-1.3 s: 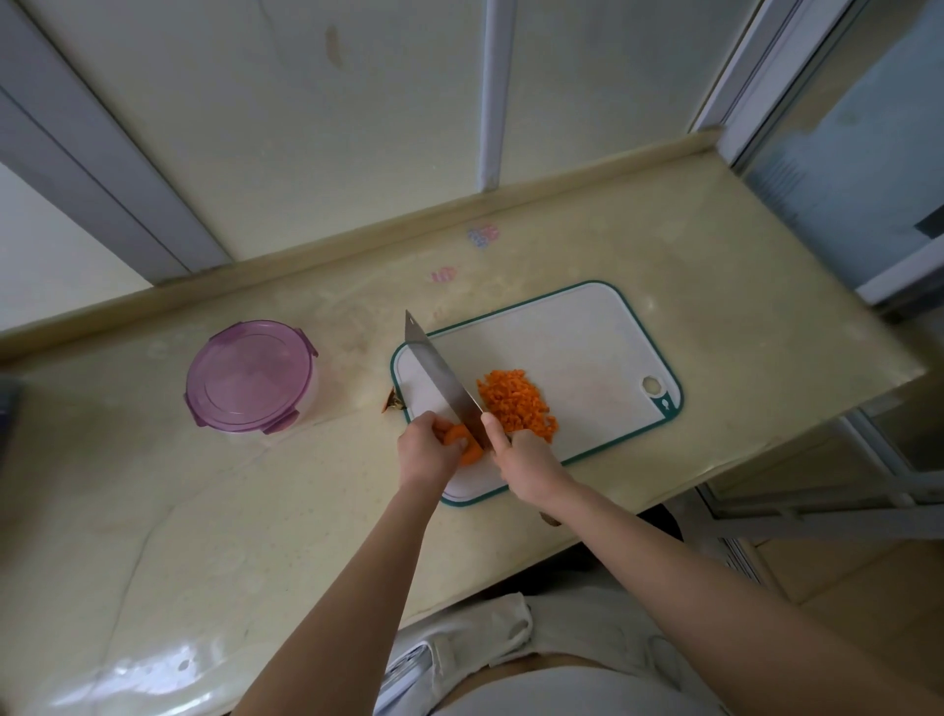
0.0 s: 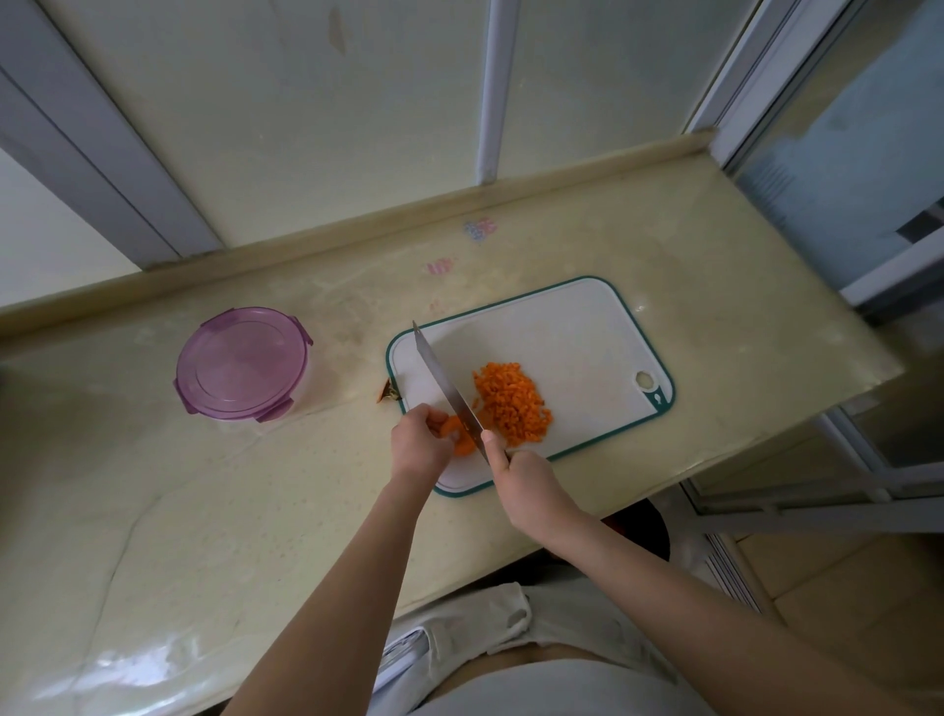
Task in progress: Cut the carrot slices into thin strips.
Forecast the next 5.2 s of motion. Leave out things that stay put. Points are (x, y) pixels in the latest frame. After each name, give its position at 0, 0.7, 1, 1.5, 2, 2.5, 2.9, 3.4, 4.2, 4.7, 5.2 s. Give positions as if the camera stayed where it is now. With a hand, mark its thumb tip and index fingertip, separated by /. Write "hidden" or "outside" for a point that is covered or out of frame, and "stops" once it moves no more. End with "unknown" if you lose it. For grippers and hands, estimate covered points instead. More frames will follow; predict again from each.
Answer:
right hand: (481, 432)/(507, 486) (491, 441)/(510, 490) (476, 441)/(497, 484) (489, 410)/(514, 463) (494, 424)/(517, 480) (479, 440)/(497, 487) (473, 431)/(489, 475) (485, 408)/(507, 461) (490, 429)/(514, 484) (484, 431)/(503, 481) unknown

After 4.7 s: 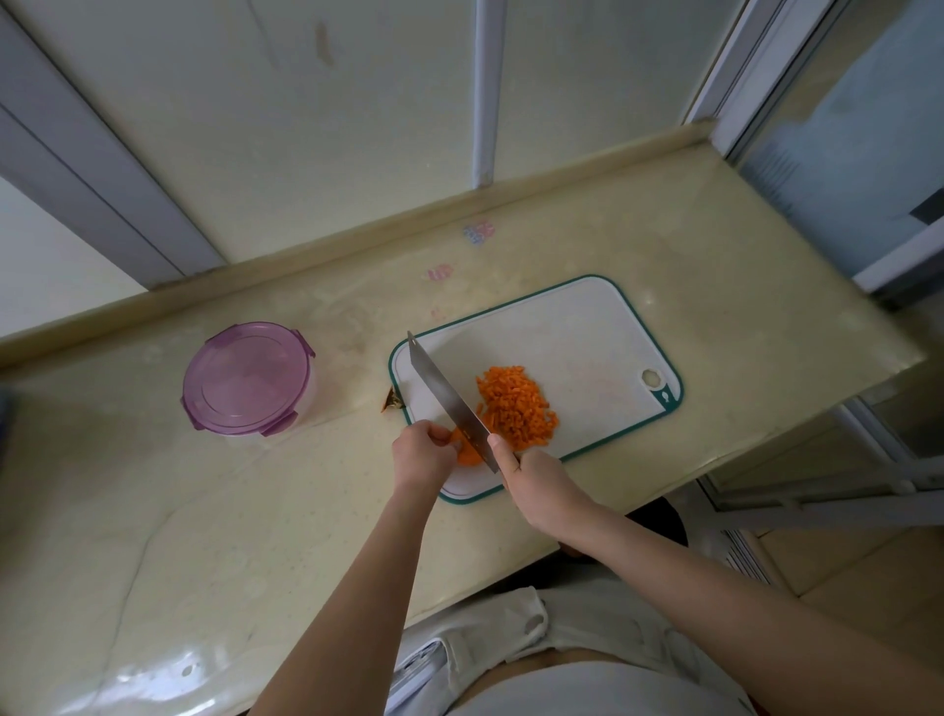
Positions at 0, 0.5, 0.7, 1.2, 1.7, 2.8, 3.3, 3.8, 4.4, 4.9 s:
kitchen knife with brown handle: (459, 412) (449, 405) (445, 402) (453, 397) (462, 401) (447, 402) (455, 393) (465, 415) (460, 415) (439, 401)

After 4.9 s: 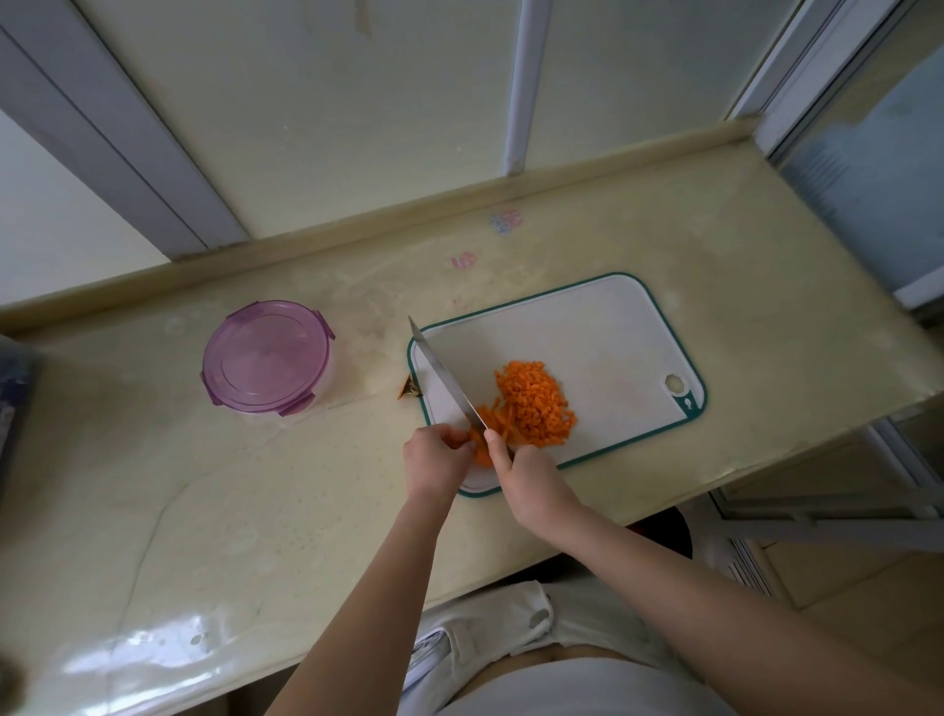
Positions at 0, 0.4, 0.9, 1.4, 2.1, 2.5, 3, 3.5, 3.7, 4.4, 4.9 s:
kitchen knife with brown handle: (457, 393) (467, 389) (473, 385) (477, 412) (469, 410) (466, 403) (472, 413) (462, 393) (466, 387) (485, 407) (480, 415)
right hand: (484, 433)/(503, 482) (494, 407)/(517, 464) (501, 411)/(519, 470) (507, 441)/(528, 505) (498, 442)/(515, 487) (494, 439)/(502, 480) (507, 448)/(525, 495) (492, 424)/(504, 467) (493, 407)/(518, 459) (514, 433)/(535, 493) (509, 443)/(528, 494)

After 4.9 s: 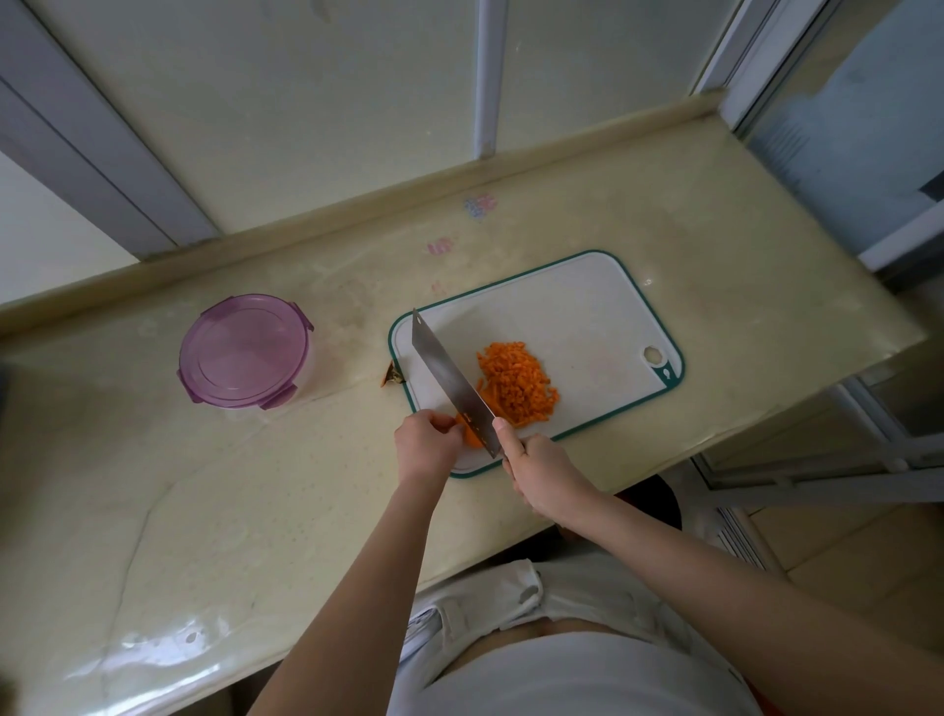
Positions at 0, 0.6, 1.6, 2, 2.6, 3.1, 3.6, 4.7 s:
kitchen knife with brown handle: (463, 396) (443, 388) (456, 374) (457, 397) (443, 390) (454, 384) (461, 376) (449, 394)
right hand: (493, 421)/(515, 469) (476, 424)/(495, 467) (485, 400)/(510, 456) (487, 420)/(507, 480) (473, 430)/(487, 466) (484, 408)/(506, 460) (488, 400)/(509, 455) (479, 422)/(501, 475)

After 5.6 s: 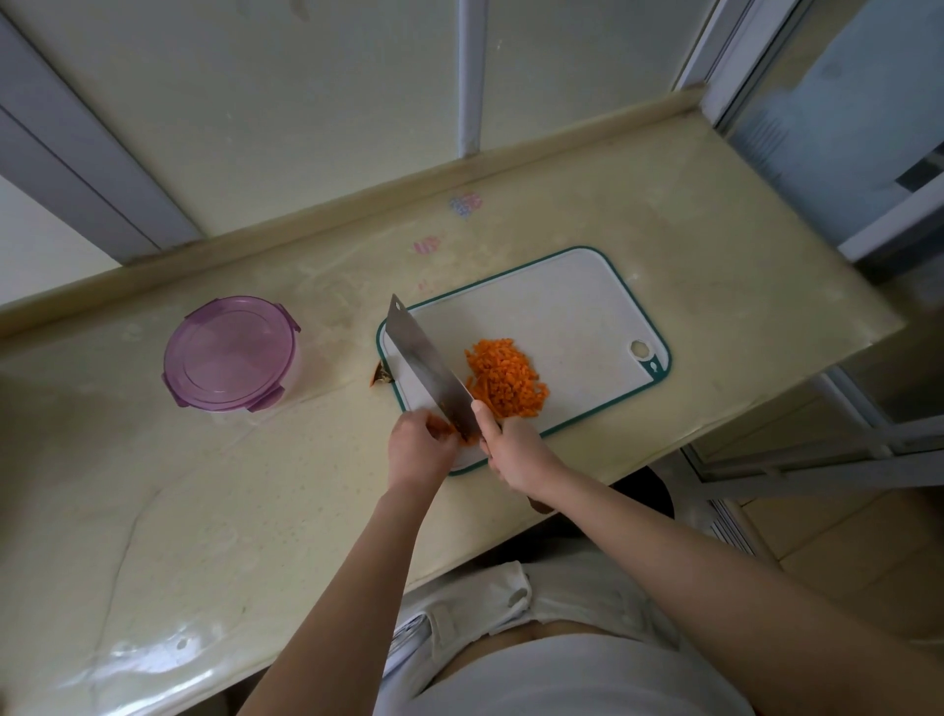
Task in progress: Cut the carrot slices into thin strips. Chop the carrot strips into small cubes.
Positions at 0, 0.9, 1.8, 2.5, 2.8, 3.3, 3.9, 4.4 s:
kitchen knife with brown handle: (443, 381) (463, 344) (461, 451) (492, 346) (499, 339) (494, 336) stops
stack of carrot slices: (463, 431) (475, 411) (478, 416) (477, 411) (481, 413) (496, 409) (480, 417) (475, 416)
left hand: (451, 433)/(443, 434) (387, 390)/(392, 366) (492, 403)/(491, 397) (443, 370)/(454, 365) (467, 415)/(476, 402) (491, 417)/(491, 405) (454, 420)/(486, 392) (446, 446)/(468, 401)
right hand: (472, 399)/(496, 454) (507, 385)/(530, 434) (502, 476)/(499, 427) (530, 394)/(553, 434) (534, 383)/(549, 428) (530, 384)/(544, 428) stops

